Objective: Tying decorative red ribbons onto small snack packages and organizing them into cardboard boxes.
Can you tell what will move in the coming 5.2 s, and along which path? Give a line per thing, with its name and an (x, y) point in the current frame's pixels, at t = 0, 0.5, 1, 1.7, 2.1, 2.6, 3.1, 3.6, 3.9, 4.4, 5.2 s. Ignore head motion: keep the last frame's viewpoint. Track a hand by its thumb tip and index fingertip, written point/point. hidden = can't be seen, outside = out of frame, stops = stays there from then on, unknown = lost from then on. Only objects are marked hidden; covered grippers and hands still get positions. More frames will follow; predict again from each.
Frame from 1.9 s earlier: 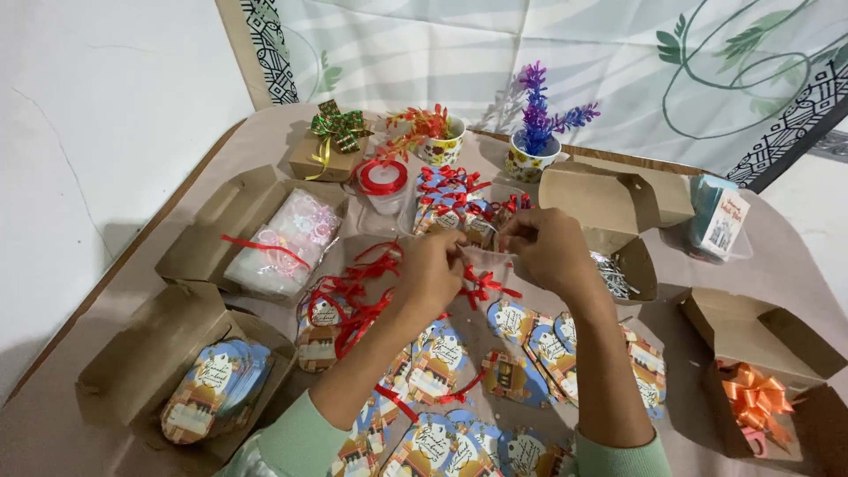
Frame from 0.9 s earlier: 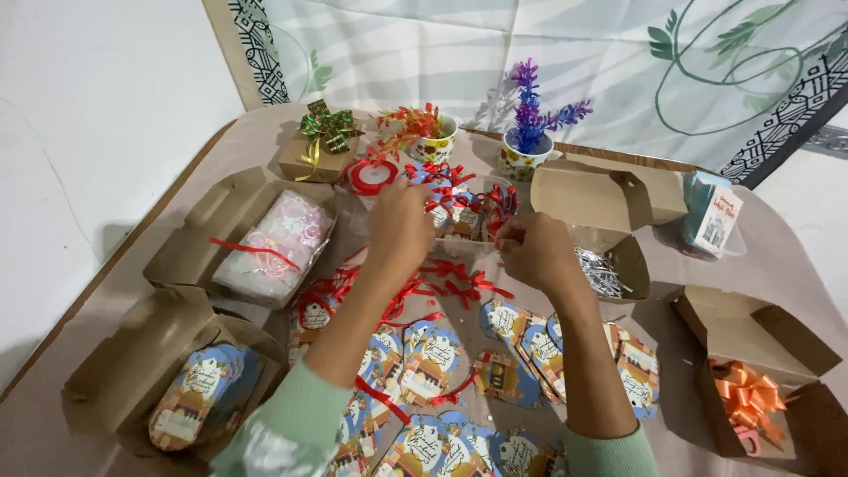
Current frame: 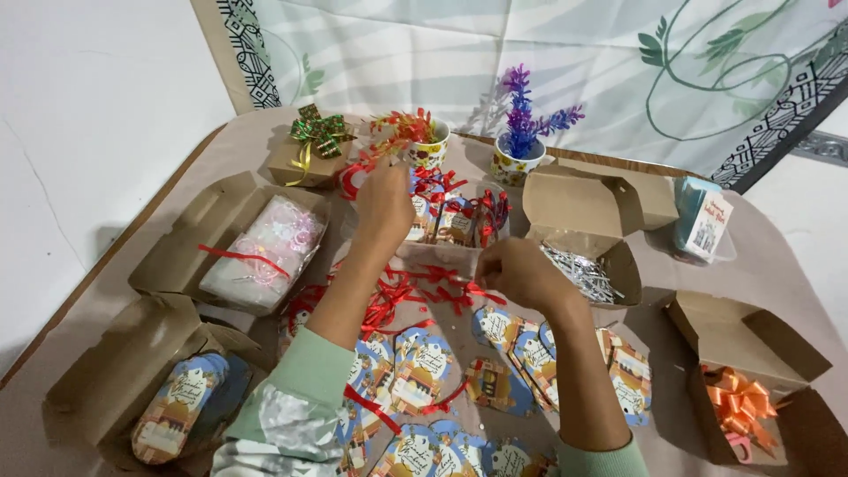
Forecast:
bunch of printed tags with red bows: (450, 212) (439, 207) (423, 200) (433, 195) (442, 194) (446, 190) stops
left hand: (397, 197)/(404, 186) (388, 203)/(392, 188) (396, 209)/(397, 183) (398, 210)/(403, 182) (396, 210)/(403, 186) (403, 218)/(406, 185) (404, 208)/(405, 183) (405, 203)/(409, 177) (406, 206)/(407, 178) (407, 204)/(413, 178) (405, 198)/(403, 181)
right hand: (487, 282)/(474, 279) (470, 297)/(463, 301) (448, 228)/(446, 222) (430, 245)/(439, 252) (440, 240)/(442, 246) (445, 235)/(442, 237) (437, 237)/(431, 244) (422, 237)/(426, 247) (416, 238)/(423, 248) (414, 233)/(424, 240) (433, 237)/(436, 242)

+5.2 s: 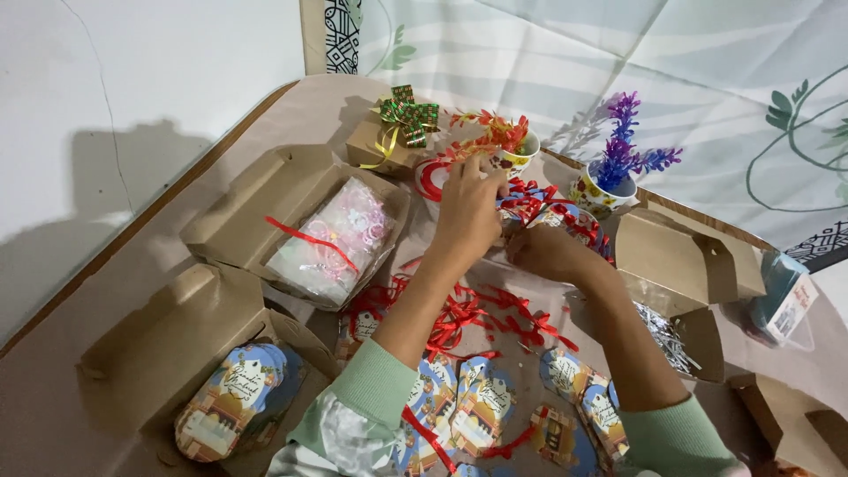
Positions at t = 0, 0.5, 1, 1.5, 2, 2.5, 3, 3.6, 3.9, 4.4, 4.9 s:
bunch of printed tags with red bows: (545, 215) (530, 221) (544, 230) (547, 232) (547, 232) (530, 227) stops
right hand: (511, 261)/(508, 265) (539, 229)/(527, 228) (582, 249)/(604, 228) (606, 231)/(598, 220) (602, 220)/(601, 208) (542, 227)/(570, 202) (525, 242)/(572, 201) (543, 222)/(565, 206) (560, 210)/(555, 198) (558, 233)/(562, 202) (547, 219)/(544, 195)

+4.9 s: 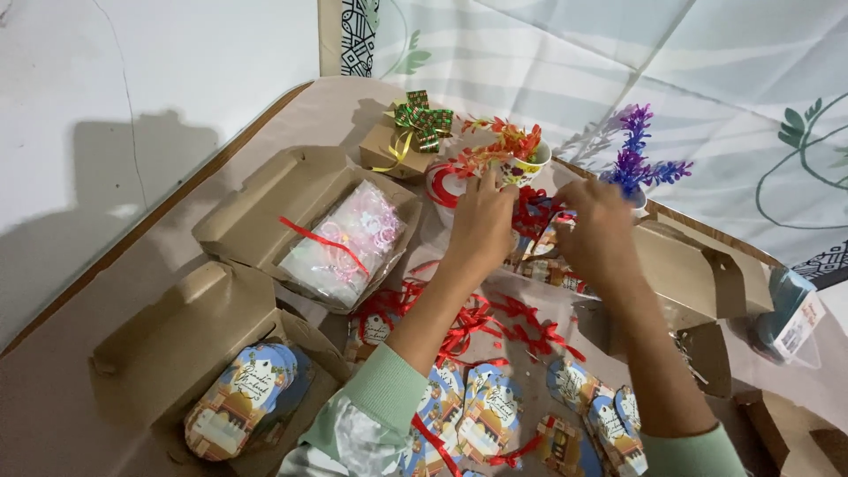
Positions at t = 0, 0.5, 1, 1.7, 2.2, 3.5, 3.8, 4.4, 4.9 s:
bunch of printed tags with red bows: (541, 235) (555, 223) (555, 222) (561, 221) (561, 221) (549, 234) (548, 232) stops
left hand: (504, 231)/(511, 203) (506, 223)/(509, 211) (509, 229)/(515, 208) (504, 229)/(515, 212) (507, 215)/(513, 204) (506, 220)/(508, 206) (518, 203)/(521, 205) (531, 243)/(534, 241) (522, 252)/(546, 217)
right hand: (559, 228)/(557, 204) (507, 261)/(503, 267) (508, 259)/(503, 263) (506, 256)/(504, 253) (508, 252)/(508, 240) (573, 266)/(569, 260) (569, 258)/(575, 246) (547, 274)/(563, 252) (564, 249)/(555, 232)

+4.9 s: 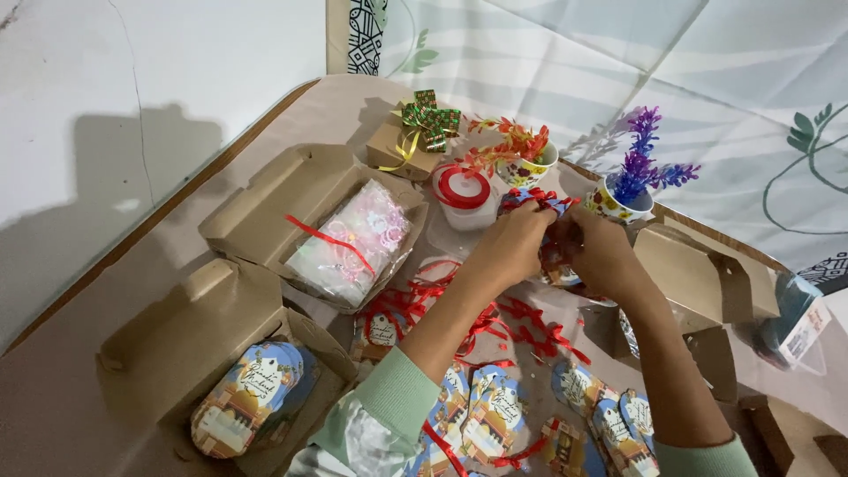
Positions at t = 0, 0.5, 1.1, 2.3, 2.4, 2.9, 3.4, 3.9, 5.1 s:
bunch of printed tags with red bows: (553, 228) (554, 237) (556, 242) (566, 242) stops
left hand: (528, 253)/(553, 218) (529, 247)/(548, 220) (530, 241)/(541, 219) (531, 234)/(531, 218) stops
right hand: (570, 251)/(561, 234) (568, 244)/(558, 224) (566, 242)/(567, 210) (596, 238)/(616, 238) (598, 245)/(613, 240) (607, 250)/(612, 234) (608, 245)/(617, 231) (607, 269)/(621, 247) (599, 249)/(606, 243)

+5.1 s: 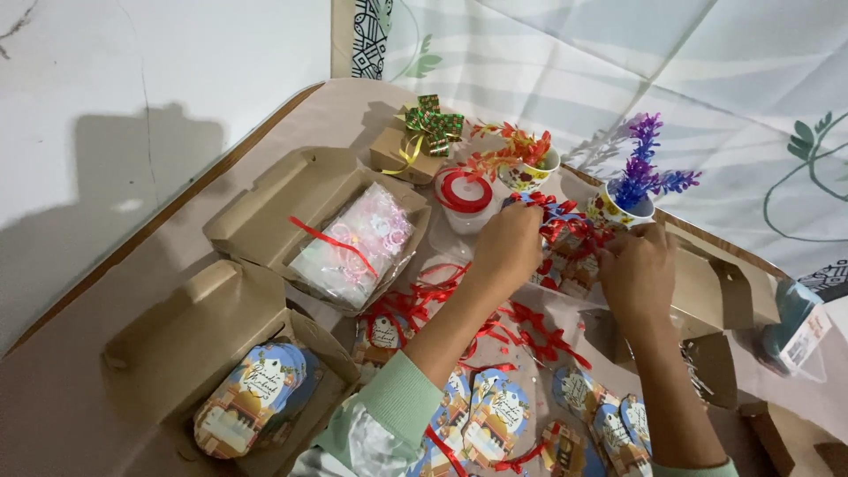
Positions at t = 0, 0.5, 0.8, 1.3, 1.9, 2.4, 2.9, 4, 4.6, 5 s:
bunch of printed tags with red bows: (568, 245) (573, 246) (572, 247) (568, 232) (570, 233) (564, 235) (562, 238) (570, 242) (604, 246) (604, 246)
left hand: (535, 244)/(536, 222) (530, 240)/(535, 239) (534, 245)/(535, 241) (534, 243)/(536, 222) (534, 238)/(538, 223) (539, 236)/(539, 219) (530, 256)/(535, 225) (536, 240)/(545, 209) (607, 203)/(617, 201) (652, 299)/(654, 297)
right hand: (601, 254)/(608, 247) (627, 258)/(624, 256) (615, 261)/(620, 263) (560, 268)/(551, 269) (552, 276)/(543, 281) (579, 269)/(570, 265) (599, 241)/(589, 249) (615, 256)/(601, 248) (601, 362)/(594, 337) (678, 353)/(681, 336)

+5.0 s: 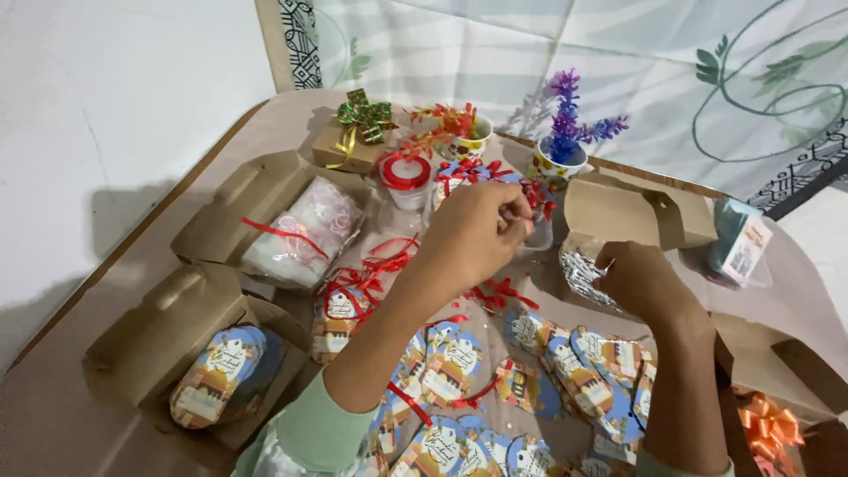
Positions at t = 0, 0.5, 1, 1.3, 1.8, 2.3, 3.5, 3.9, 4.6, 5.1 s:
silver twist tie: hidden hidden hidden hidden hidden hidden (616, 264) (640, 251) (532, 233) (525, 228)
left hand: (522, 227)/(525, 226) (535, 270)/(533, 264) (528, 272)/(527, 258) (521, 269)/(523, 252) (518, 269)/(520, 247) (519, 272)/(521, 249) (507, 263)/(511, 245) (507, 259)/(511, 239) (522, 242)/(521, 232) (511, 233)/(520, 228)
right hand: (594, 285)/(597, 270) (589, 285)/(596, 275) (610, 272)/(605, 273) (615, 269)/(611, 262) (618, 277)/(613, 270) (613, 284)/(606, 273) (624, 268)/(616, 261) (646, 260)/(637, 247) (543, 244)/(538, 233) (527, 243)/(524, 235)

